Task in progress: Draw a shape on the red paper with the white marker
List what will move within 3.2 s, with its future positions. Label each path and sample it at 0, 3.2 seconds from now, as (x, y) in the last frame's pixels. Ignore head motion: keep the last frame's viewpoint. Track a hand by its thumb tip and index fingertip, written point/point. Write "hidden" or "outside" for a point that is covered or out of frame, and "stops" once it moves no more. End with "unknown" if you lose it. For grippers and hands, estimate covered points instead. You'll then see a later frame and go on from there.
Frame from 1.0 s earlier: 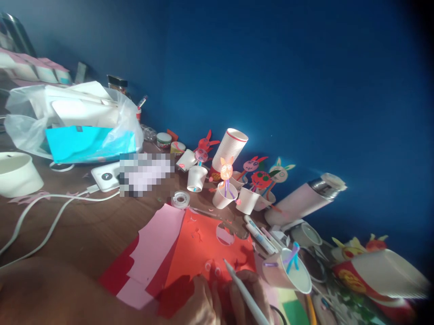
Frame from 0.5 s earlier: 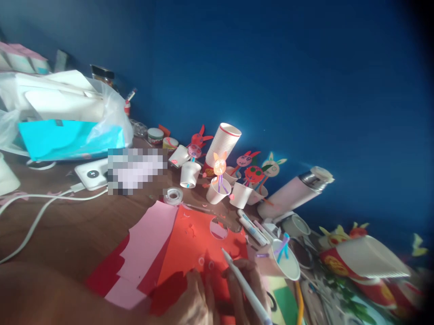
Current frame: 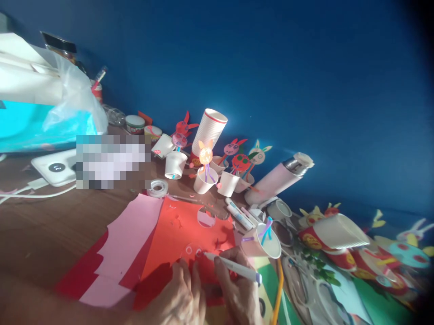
white marker: (233, 266) (223, 262)
left hand: (199, 303)/(202, 283) (203, 293)/(201, 277)

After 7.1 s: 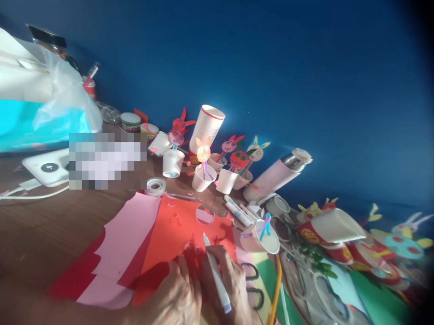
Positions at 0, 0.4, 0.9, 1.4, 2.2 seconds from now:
white marker: (216, 274) (218, 271) (225, 255) (223, 251) (222, 251)
left hand: (202, 291)/(197, 277) (191, 293)/(195, 279) unknown
right hand: (209, 262)/(203, 253) (209, 259)/(205, 253) (211, 245)/(209, 248) (207, 242)/(209, 255) (204, 246)/(211, 258)

